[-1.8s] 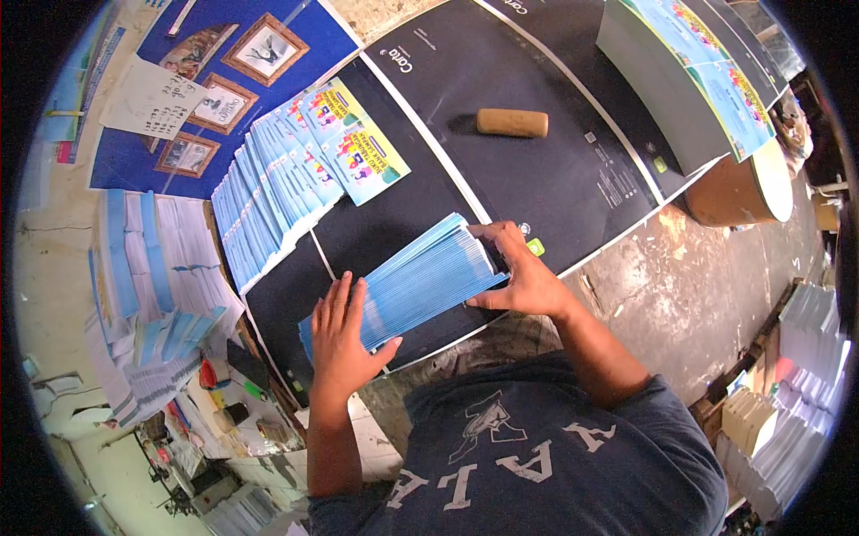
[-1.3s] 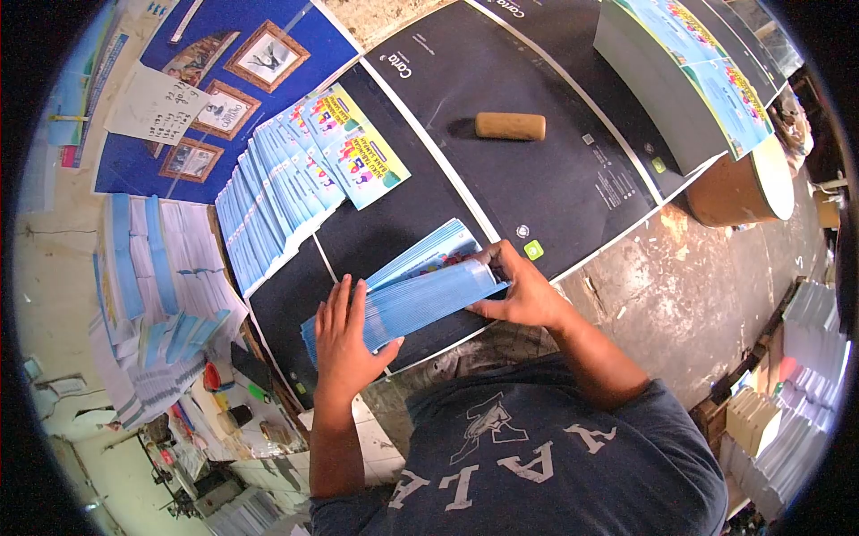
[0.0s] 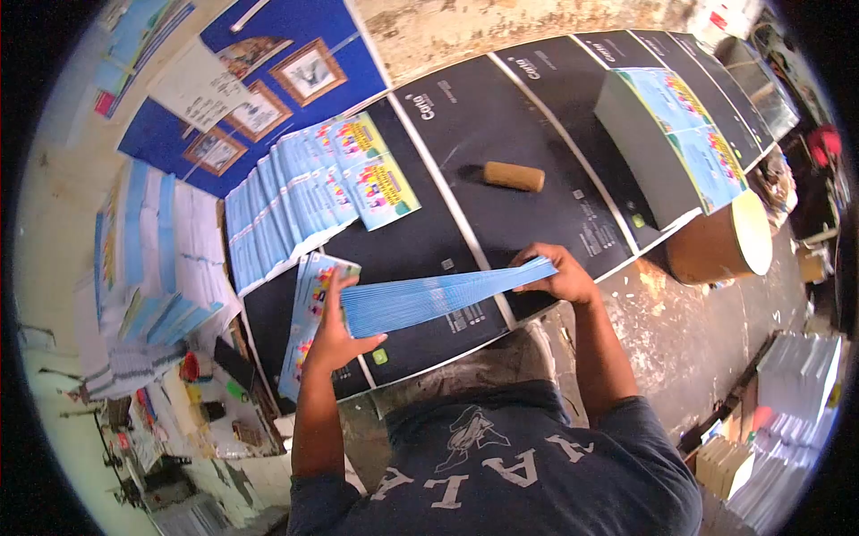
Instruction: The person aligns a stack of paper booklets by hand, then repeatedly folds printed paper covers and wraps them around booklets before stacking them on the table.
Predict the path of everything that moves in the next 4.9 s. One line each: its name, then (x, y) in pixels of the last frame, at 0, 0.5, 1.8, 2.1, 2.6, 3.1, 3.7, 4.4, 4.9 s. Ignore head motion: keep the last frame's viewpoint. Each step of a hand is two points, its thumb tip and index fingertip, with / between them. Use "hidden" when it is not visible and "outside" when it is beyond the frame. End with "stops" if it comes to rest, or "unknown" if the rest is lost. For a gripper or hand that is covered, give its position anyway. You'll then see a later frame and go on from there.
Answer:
thick stack of blue booklets: (436, 295) (452, 293) (297, 271) (305, 197) (364, 138) (378, 151) stops
booklet with blue and yellow cover: (315, 322) (315, 322) (315, 322) (315, 322) (315, 322) (311, 320) (414, 326) (411, 295) (421, 331)
left hand: (383, 342)/(341, 269) (393, 347)/(349, 302) (292, 297)/(289, 288) (291, 211)/(290, 202) (386, 146)/(342, 140) (311, 333)/(288, 321) (392, 334)/(398, 332) (400, 299)/(398, 290) (418, 325)/(423, 310)
right hand: (516, 288)/(518, 268) (526, 293)/(538, 228) (385, 220)/(377, 165) (386, 209)/(375, 146) (385, 171)/(392, 148) (394, 172)/(400, 146) (432, 308)/(429, 302) (441, 295)/(439, 285) (460, 334)/(444, 291)

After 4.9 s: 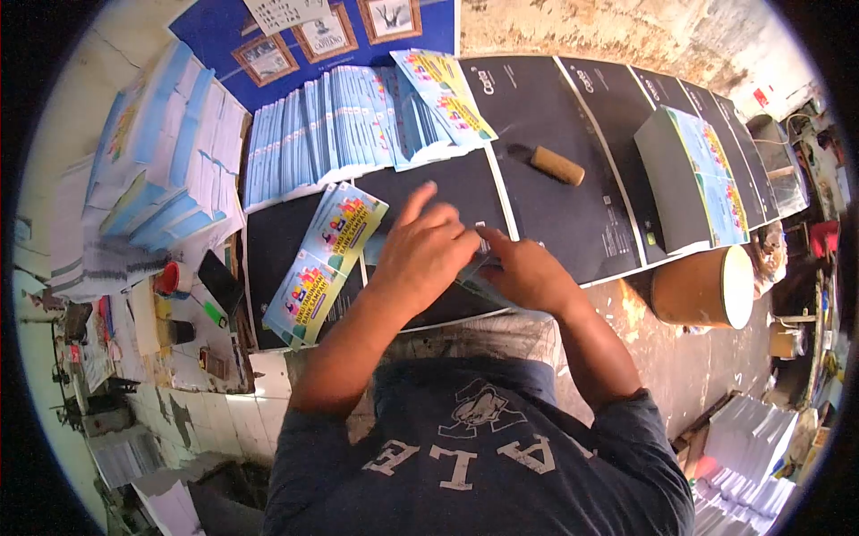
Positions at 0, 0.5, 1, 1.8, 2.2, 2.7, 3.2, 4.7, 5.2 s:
booklet with blue and yellow cover: (470, 272) (486, 251) (482, 247) (483, 247) (476, 248) (472, 236) (476, 232) (481, 232) (484, 233)
left hand: (464, 268)/(471, 254) (457, 254)/(452, 244) (457, 253)/(448, 229) (455, 254)/(452, 232) (452, 249)/(444, 229) (443, 256)/(448, 228) (452, 269)/(452, 223) unknown
right hand: (497, 288)/(488, 244) (500, 251)/(496, 233) (492, 237)/(495, 225) (490, 225)/(494, 215) (483, 216)/(486, 207) (472, 201)/(484, 196) (474, 195)/(486, 194) (507, 164)/(521, 170) (499, 273)/(522, 253)

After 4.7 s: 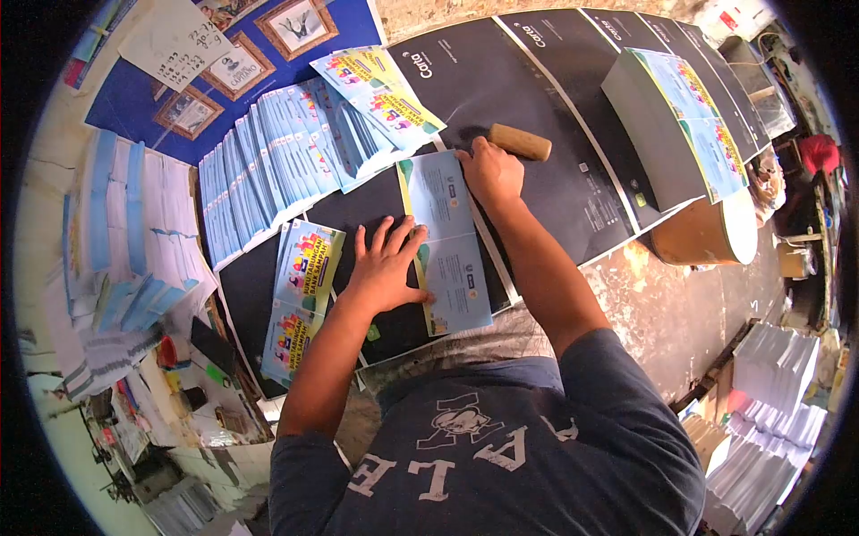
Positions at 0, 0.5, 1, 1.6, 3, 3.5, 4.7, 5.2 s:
booklet with blue and yellow cover: (447, 239) (447, 242) (457, 258) (385, 95) (397, 96) stops
booklet with blue and yellow cover: (303, 300) (303, 300) (303, 300) (301, 300) (426, 250) (435, 267) (441, 250) (438, 246)
right hand: (460, 155)/(478, 157) (476, 280)/(498, 252) (489, 311)/(492, 297) (382, 136)/(395, 113) (455, 266)/(446, 248) (445, 253)/(438, 237) (438, 234)/(453, 209) (434, 226)/(455, 201)

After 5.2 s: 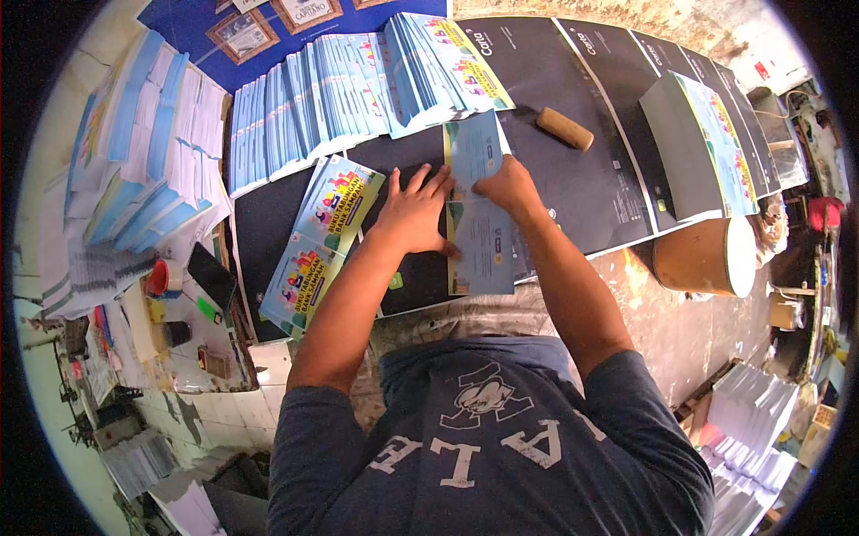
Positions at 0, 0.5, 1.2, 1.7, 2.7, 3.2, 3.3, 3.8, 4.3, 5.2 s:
booklet with blue and yellow cover: (481, 204) (484, 203) (482, 201) (477, 196) (459, 50) (478, 61) stops
booklet with blue and yellow cover: (323, 245) (323, 245) (323, 245) (323, 245) (324, 240) (429, 263) (438, 268) (461, 208) (478, 204) (481, 199)
left hand: (452, 256)/(450, 179) (453, 257)/(459, 180) (454, 258)/(457, 185) (320, 243)/(283, 220) (277, 246)/(274, 245) (398, 253)/(406, 245) (412, 256)/(425, 247) (431, 209)/(416, 182) (447, 224)/(421, 188) (449, 209)/(435, 177)
right hand: (476, 186)/(497, 169) (512, 242)/(537, 216) (511, 195)/(537, 177) (500, 120)/(510, 100) (448, 115)/(446, 95) (438, 256)/(366, 191) (453, 254)/(401, 177) (482, 241)/(474, 220) (493, 200)/(494, 184) (480, 212)/(481, 194)

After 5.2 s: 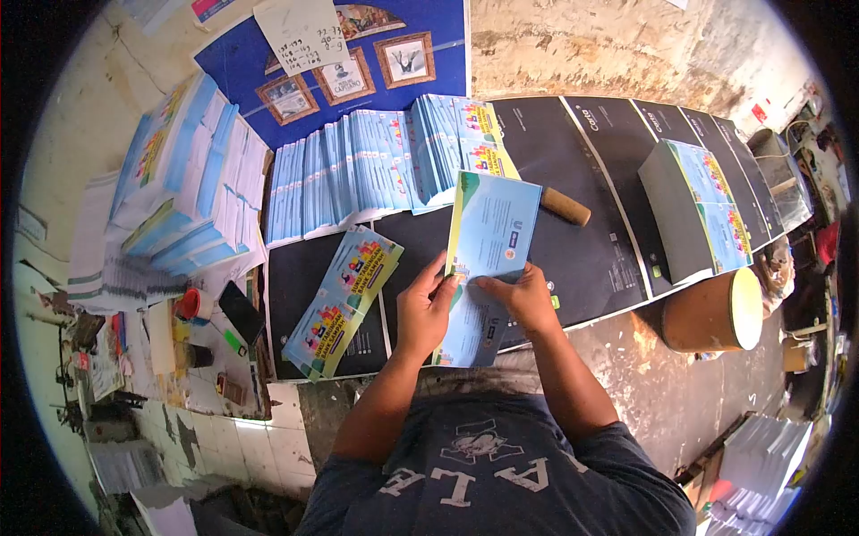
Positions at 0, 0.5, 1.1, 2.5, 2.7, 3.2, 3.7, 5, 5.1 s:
booklet with blue and yellow cover: (485, 272) (500, 289) (509, 307) (516, 318) (517, 318) (521, 320) (519, 319) (511, 299) (502, 300)
left hand: (455, 280)/(445, 253) (450, 308)/(453, 283) (454, 324)/(459, 298) (466, 333)/(472, 300) (467, 333)/(473, 300) (468, 332)/(473, 302) (470, 334)/(474, 302) (449, 355)/(442, 356) (453, 357)/(448, 363)
right hand: (481, 283)/(483, 268) (537, 252)/(537, 237) (542, 269)/(548, 262) (549, 259)/(552, 252) (551, 256)/(555, 254) (551, 253)/(559, 255) (552, 253)/(554, 251) (536, 215)/(542, 208) (515, 224)/(522, 218)

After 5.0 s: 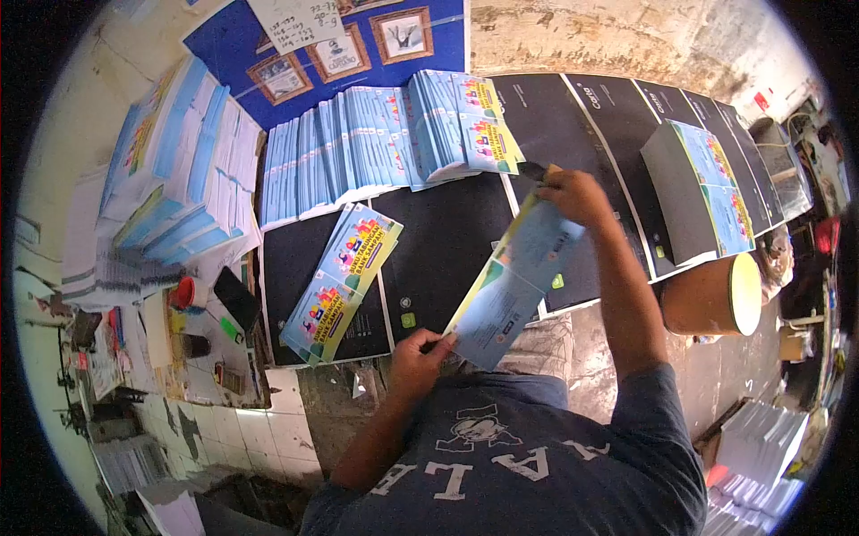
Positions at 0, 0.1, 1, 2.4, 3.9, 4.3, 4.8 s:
booklet with blue and yellow cover: (515, 277) (506, 279) (498, 256) (503, 254) (498, 245) (504, 251) (512, 123)
left hand: (453, 337)/(445, 338) (456, 339)/(451, 344) (466, 320)/(461, 316) (468, 318)/(500, 245) (473, 312)/(487, 232) (482, 322)/(493, 243) (371, 272)/(327, 242)
right hand: (540, 192)/(546, 184) (518, 201)/(525, 195) (496, 190)/(503, 181) (508, 226)/(506, 198) (524, 234)/(535, 203) (527, 335)/(539, 271) (531, 134)/(529, 113)

